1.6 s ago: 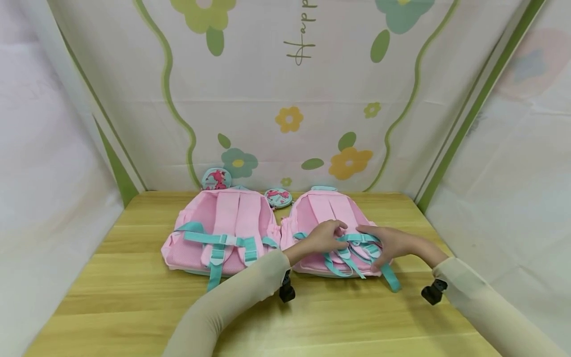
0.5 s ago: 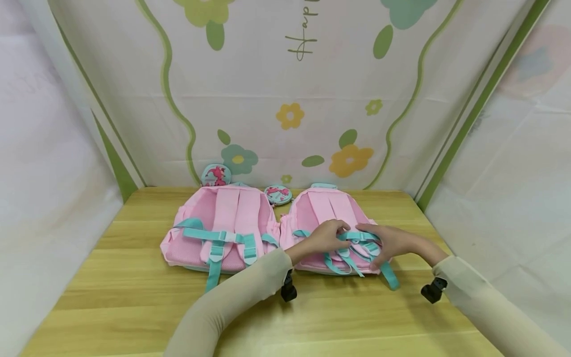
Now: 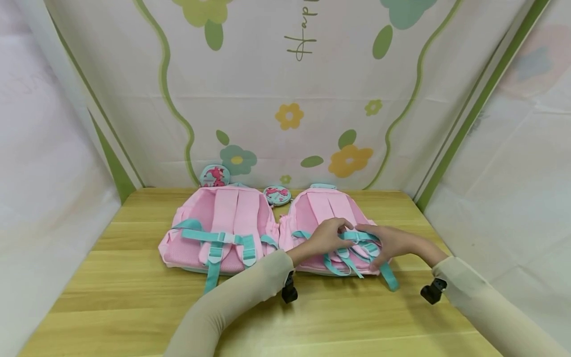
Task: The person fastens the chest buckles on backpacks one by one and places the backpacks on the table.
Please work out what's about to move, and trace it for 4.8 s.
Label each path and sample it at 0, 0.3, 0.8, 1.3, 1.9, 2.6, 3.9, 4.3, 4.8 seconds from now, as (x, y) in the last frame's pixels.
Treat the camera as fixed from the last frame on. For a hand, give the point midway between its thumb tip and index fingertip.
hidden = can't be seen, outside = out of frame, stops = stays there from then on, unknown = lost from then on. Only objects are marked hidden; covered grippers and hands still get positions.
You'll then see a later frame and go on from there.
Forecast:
left hand: (355, 238) (356, 239) (354, 238) (347, 238) (344, 239) (343, 237) (337, 236) (333, 233) (329, 233)

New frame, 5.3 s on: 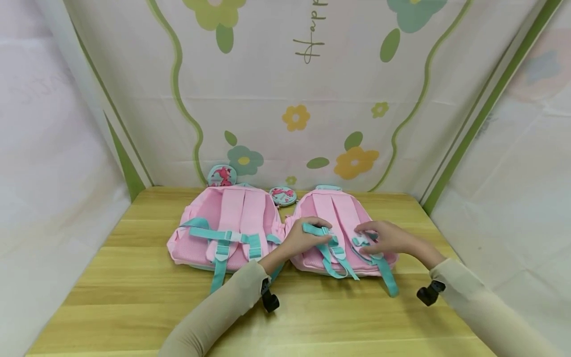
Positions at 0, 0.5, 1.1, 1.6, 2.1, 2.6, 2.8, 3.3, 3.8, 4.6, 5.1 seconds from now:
right hand: (359, 243) (360, 243) (362, 247) (360, 246) (356, 245) (352, 244) (352, 244) (351, 243) (350, 244) (347, 240) (345, 234)

